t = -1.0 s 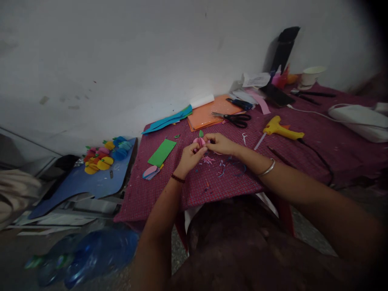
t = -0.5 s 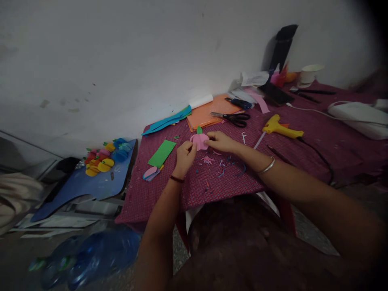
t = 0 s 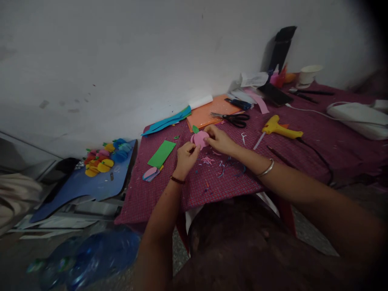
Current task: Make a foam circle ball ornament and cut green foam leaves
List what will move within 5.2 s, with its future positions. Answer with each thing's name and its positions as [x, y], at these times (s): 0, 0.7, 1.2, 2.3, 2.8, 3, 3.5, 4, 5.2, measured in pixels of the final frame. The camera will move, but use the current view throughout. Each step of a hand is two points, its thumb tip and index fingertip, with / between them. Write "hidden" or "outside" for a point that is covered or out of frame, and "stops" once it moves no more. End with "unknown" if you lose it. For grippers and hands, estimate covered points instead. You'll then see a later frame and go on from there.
left hand: [200, 146]/[196, 154] [207, 150]/[201, 154] [206, 150]/[201, 153] [204, 149]/[202, 154] [192, 139]/[191, 139] [194, 141]/[194, 142] [195, 142]/[191, 144] [208, 148]/[201, 154] [210, 152]/[205, 154]
right hand: [206, 139]/[204, 136] [201, 148]/[205, 146] [202, 146]/[206, 147] [199, 144]/[206, 147] [206, 140]/[205, 142] [207, 141]/[209, 143] [205, 138]/[206, 136] [201, 144]/[202, 141] [201, 144]/[203, 145]

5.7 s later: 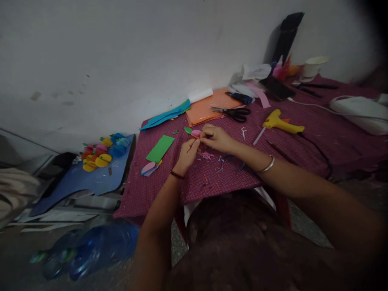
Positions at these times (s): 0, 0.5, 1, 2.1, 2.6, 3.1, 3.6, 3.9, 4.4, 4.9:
left hand: [202, 139]/[202, 148] [198, 142]/[201, 149] [200, 144]/[199, 151] [200, 145]/[199, 152] [199, 143]/[198, 151] [204, 139]/[202, 145] [199, 138]/[196, 144] [196, 141]/[196, 138] [199, 142]/[198, 140] [194, 136]/[190, 139]

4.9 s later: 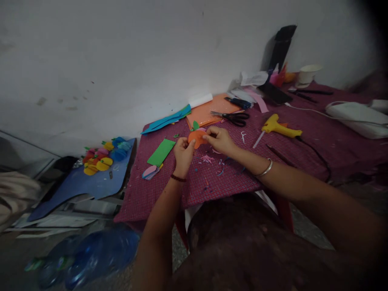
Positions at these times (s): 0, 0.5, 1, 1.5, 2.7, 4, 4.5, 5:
pink, orange and blue foam ball ornament with green leaves: [198, 137] [198, 140] [201, 140] [203, 142] [201, 151] [202, 147] stops
left hand: [195, 140]/[191, 143] [203, 149]/[204, 148] [185, 135]/[192, 139] [193, 144]/[198, 138] [199, 146]/[196, 152] [193, 138]/[199, 143] [201, 143]/[196, 141] [196, 141]/[198, 145]
right hand: [204, 137]/[208, 139] [200, 140]/[203, 144] [202, 138]/[205, 138] [204, 140]/[202, 138] [202, 147]/[203, 149] [200, 141]/[203, 141] [202, 139]/[206, 140] [202, 141]/[202, 138]

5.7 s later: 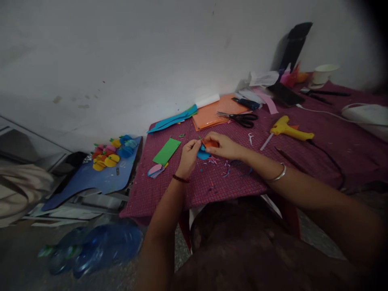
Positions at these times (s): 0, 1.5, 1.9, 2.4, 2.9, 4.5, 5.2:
yellow hot glue gun: [287, 129] [287, 129] [287, 129] [287, 129] [284, 126] [233, 142] [290, 122]
right hand: [204, 150]/[205, 146] [208, 147]/[212, 146] [205, 154]/[209, 150] [220, 141]/[216, 130] [287, 134]/[291, 125] [233, 151]/[230, 150] [283, 130]/[293, 127]

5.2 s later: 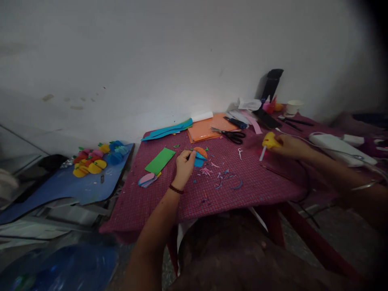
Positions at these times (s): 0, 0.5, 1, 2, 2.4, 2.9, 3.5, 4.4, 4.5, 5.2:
left hand: [195, 151]/[196, 159] [195, 152]/[200, 154] [202, 157]/[207, 159] [200, 155]/[204, 158] [199, 158]/[197, 159] [196, 159]/[199, 156] [203, 158]/[197, 147] [198, 153]/[199, 154] [199, 154]/[199, 154] [203, 155]/[198, 156]
right hand: [267, 149]/[274, 147] [219, 156]/[219, 146] [208, 154]/[208, 154] [209, 156]/[204, 142] [209, 153]/[206, 143] [210, 157]/[208, 152] [203, 159]/[207, 157] [209, 155]/[208, 152] [209, 155]/[209, 151] [203, 160]/[207, 152]

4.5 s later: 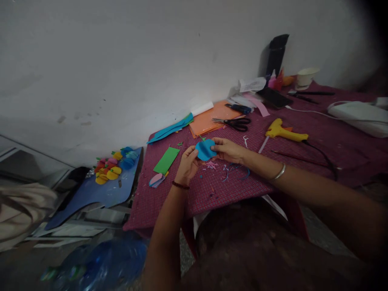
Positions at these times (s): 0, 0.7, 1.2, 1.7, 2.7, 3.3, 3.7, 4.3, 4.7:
left hand: [198, 150]/[200, 150] [203, 150]/[199, 152] [205, 156]/[202, 155] [211, 161]/[205, 159] [208, 157]/[203, 159] [206, 158]/[202, 160] [202, 158]/[201, 147] [204, 157]/[204, 156] [208, 155]/[202, 159]
right hand: [210, 149]/[210, 144] [205, 155]/[209, 146] [211, 150]/[214, 149] [213, 152]/[211, 153] [215, 153]/[211, 148] [209, 159]/[212, 155] [210, 159]/[212, 158] stops

